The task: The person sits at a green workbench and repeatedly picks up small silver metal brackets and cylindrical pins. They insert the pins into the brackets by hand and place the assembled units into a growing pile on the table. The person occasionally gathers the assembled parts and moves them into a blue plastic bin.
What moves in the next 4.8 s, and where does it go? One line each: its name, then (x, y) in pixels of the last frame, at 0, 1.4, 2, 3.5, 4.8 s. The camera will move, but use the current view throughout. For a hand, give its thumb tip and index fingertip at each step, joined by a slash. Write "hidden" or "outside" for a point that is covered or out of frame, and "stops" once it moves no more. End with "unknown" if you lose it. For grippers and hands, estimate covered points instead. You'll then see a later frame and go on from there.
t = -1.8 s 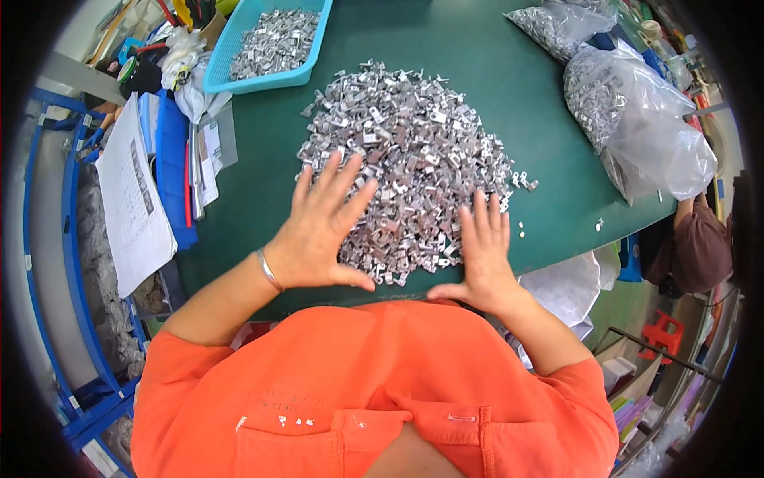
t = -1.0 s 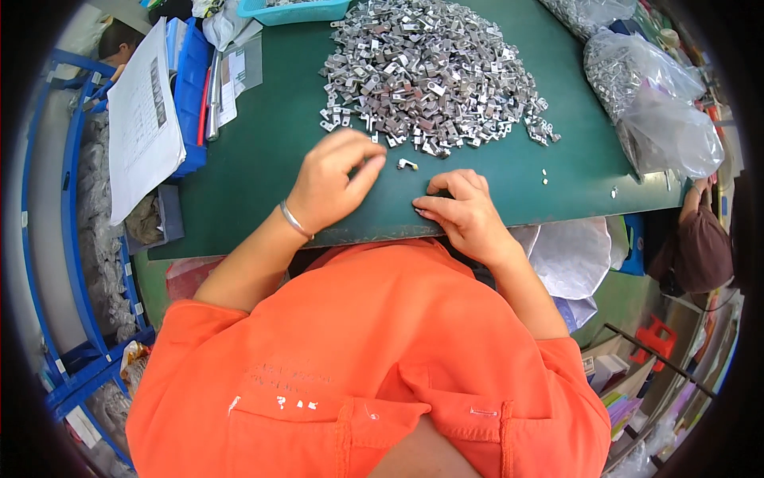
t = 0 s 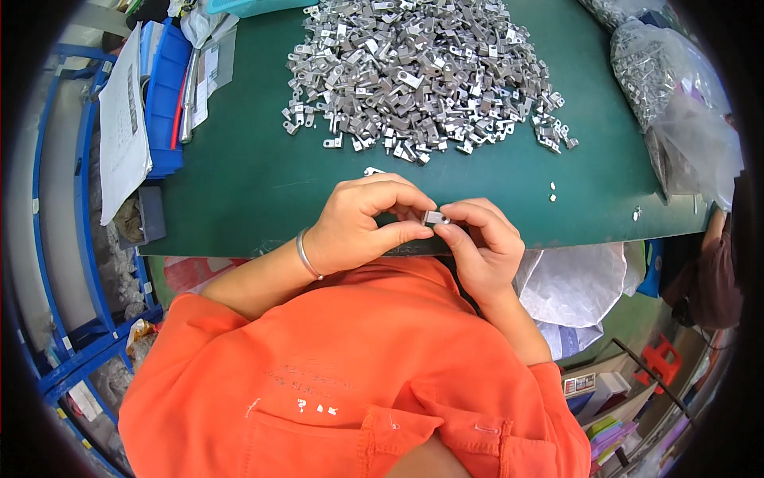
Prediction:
small silver metal bracket: (434, 219) (275, 195) stops
small silver metal bracket: (374, 172) (372, 218) (265, 177) (273, 176) (273, 176)
small silver metal bracket: hidden hidden (432, 189) (363, 209) hidden
small silver metal bracket: hidden hidden hidden (403, 206) (355, 207)
left hand: (418, 228)/(424, 204) (358, 228)/(360, 218) (266, 178)/(261, 173) (352, 213)/(355, 204) (351, 219)/(341, 209)
right hand: (438, 223)/(444, 211) (393, 233)/(387, 233) (435, 186)/(431, 172) (409, 211)/(409, 211) (407, 197)/(408, 188)

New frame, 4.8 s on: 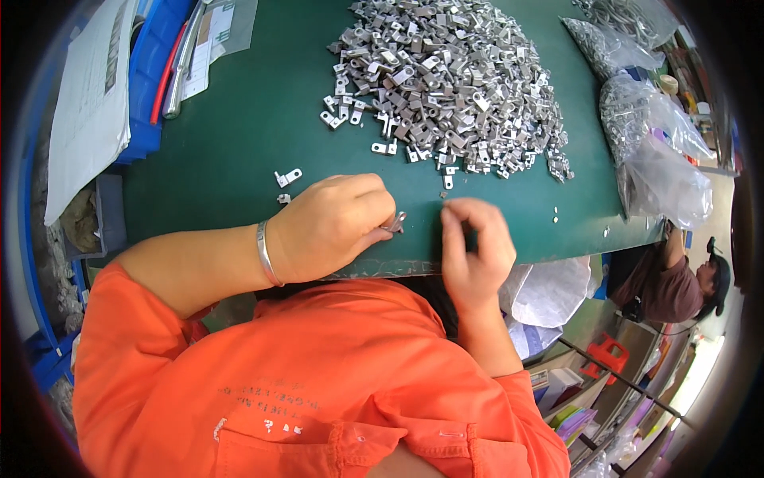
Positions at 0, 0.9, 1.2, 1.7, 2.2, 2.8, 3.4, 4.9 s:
small silver metal bracket: (448, 180) (410, 222) (299, 164) (282, 174) hidden hidden hidden hidden
small silver metal bracket: hidden hidden (441, 159) (420, 205) (391, 186) hidden hidden hidden
left hand: (386, 235)/(383, 224) (401, 227)/(403, 208) (290, 167)/(288, 157) (396, 222)/(409, 187) (374, 186)/(383, 170) (389, 182)/(387, 192) (384, 226)/(396, 212) (327, 154)/(321, 151)
right hand: (442, 215)/(451, 207) (422, 230)/(435, 236) (451, 168)/(458, 155) (436, 215)/(441, 210) (425, 206)/(428, 192) (414, 201)/(402, 190) (433, 186)/(435, 174) (458, 186)/(448, 170)

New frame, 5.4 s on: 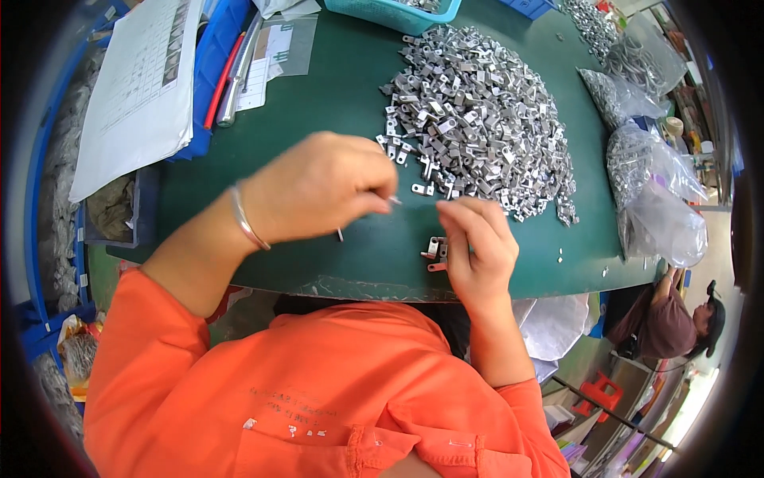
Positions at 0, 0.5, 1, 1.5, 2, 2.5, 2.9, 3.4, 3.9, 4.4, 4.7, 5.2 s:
small silver metal bracket: (393, 200) (343, 204) (340, 209) hidden hidden hidden hidden hidden hidden hidden hidden hidden
small silver metal bracket: hidden (460, 204) (464, 219) (430, 231) (423, 208) hidden hidden hidden hidden hidden hidden hidden
small silver metal bracket: hidden hidden hidden hidden hidden (464, 204) (472, 207) (437, 225) (414, 218) (412, 210) hidden hidden
small silver metal bracket: hidden hidden hidden hidden hidden hidden hidden hidden hidden (450, 195) (439, 213) hidden
left hand: (379, 210)/(379, 199) (339, 201)/(333, 196) (342, 195)/(341, 187) (418, 235)/(419, 223) (411, 210)/(409, 196) outside (407, 163)/(413, 154) (425, 229)/(436, 211) (405, 221)/(413, 212) (410, 216)/(419, 192) (423, 224)/(435, 200) (424, 213)/(432, 200)
right hand: (444, 220)/(440, 209) (467, 208)/(454, 200) (466, 224)/(471, 211) (439, 243)/(443, 235) (463, 224)/(469, 215) (473, 203)/(470, 197) (487, 204)/(478, 198) (447, 227)/(456, 220) (452, 209)/(461, 206) (449, 205)/(458, 200) (447, 220)/(460, 212) (469, 241)/(477, 235)

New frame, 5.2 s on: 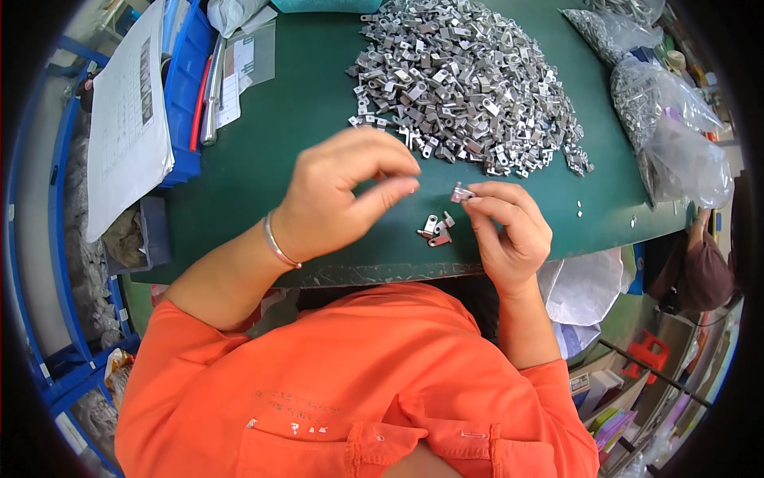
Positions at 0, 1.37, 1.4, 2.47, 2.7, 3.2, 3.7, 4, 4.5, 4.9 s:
small silver metal bracket: hidden hidden hidden hidden (436, 158) (418, 185) (399, 181) (391, 177) (391, 177) (392, 170)
small silver metal bracket: hidden hidden hidden hidden hidden hidden (435, 152) (451, 175) (340, 147) (310, 172)
left hand: (406, 185)/(410, 169) (330, 189)/(324, 183) (336, 185)/(331, 180) (413, 238)/(415, 227) (408, 206)/(412, 187) (407, 191)/(411, 178) (393, 184)/(396, 178) (402, 187)/(408, 164) (323, 163)/(322, 157) (311, 184)/(307, 175)
right hand: (466, 206)/(471, 198) (451, 203)/(451, 198) (453, 197)/(453, 191) (442, 171)/(447, 161) (446, 160)/(447, 159) (436, 203)/(431, 193) (443, 160)/(441, 150) (468, 165)/(457, 162) (409, 179)/(409, 164) (412, 174)/(411, 167)

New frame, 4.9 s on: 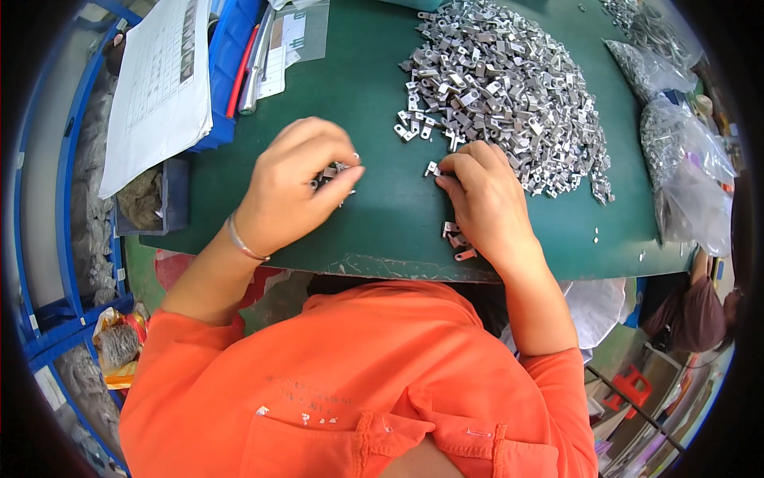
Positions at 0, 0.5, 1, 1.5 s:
small silver metal bracket: (432, 170) (463, 185) (453, 190) (437, 172)
left hand: (352, 170)/(352, 161) (443, 160)/(449, 153) (442, 193)/(449, 180) (424, 180)/(436, 167)
right hand: (450, 177)/(451, 170) (475, 187)/(465, 189) (469, 197)/(469, 190) (476, 169)/(474, 170)

